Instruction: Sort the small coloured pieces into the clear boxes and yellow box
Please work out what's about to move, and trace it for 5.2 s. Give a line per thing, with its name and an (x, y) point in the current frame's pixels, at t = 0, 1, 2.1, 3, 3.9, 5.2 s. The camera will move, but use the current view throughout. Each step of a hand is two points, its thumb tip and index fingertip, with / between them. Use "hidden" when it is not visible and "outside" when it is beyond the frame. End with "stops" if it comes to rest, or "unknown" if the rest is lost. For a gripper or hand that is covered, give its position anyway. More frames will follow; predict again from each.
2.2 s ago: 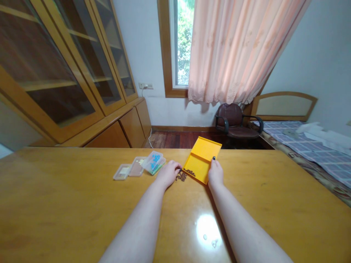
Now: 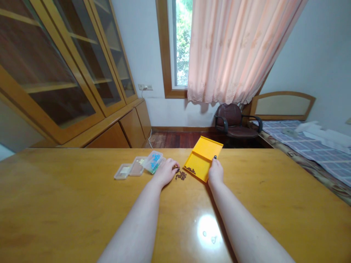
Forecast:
left hand: (177, 169)/(179, 168) (177, 167)/(178, 167) (177, 169)/(176, 169) (175, 167)/(175, 169) (185, 169)/(185, 171) (182, 171)/(183, 172)

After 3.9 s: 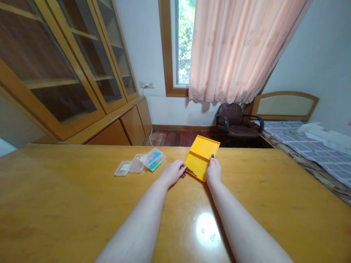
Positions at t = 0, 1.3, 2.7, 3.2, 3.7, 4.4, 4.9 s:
bunch of small brown pieces: (183, 175) (183, 172) (180, 171) (176, 171) (181, 171) (183, 170) (178, 174)
left hand: (185, 168)/(185, 169) (182, 170)/(183, 171) (178, 163)/(179, 162) (175, 159)/(177, 158) (179, 163)/(182, 161) (180, 169)/(179, 169) (181, 163)/(183, 159)

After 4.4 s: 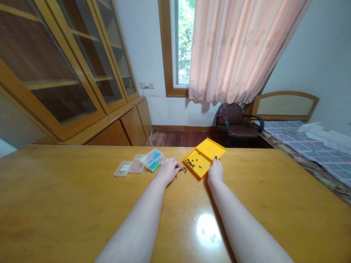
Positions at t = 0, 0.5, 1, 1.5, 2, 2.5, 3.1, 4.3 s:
left hand: (180, 169)/(179, 169) (181, 163)/(183, 159) (186, 173)/(188, 168) (183, 172)/(184, 171) (182, 167)/(183, 167) (182, 164)/(182, 158) (183, 170)/(179, 168) (181, 169)/(180, 169)

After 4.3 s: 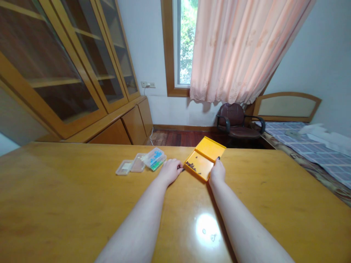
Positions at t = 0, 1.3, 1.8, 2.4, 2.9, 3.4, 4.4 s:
left hand: (182, 169)/(181, 169) (184, 165)/(183, 165) (179, 195)/(171, 194) (179, 179)/(179, 180) (181, 179)/(173, 165) (170, 165)/(175, 160) (177, 169)/(179, 168)

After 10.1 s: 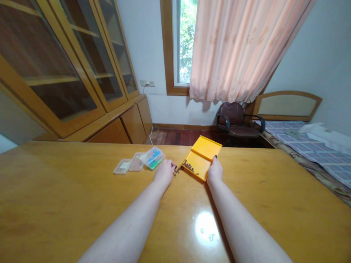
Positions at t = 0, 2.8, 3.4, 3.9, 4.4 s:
left hand: (174, 167)/(174, 167) (180, 169)/(183, 167) (174, 166)/(175, 166) (173, 166)/(172, 167) (174, 162)/(173, 163)

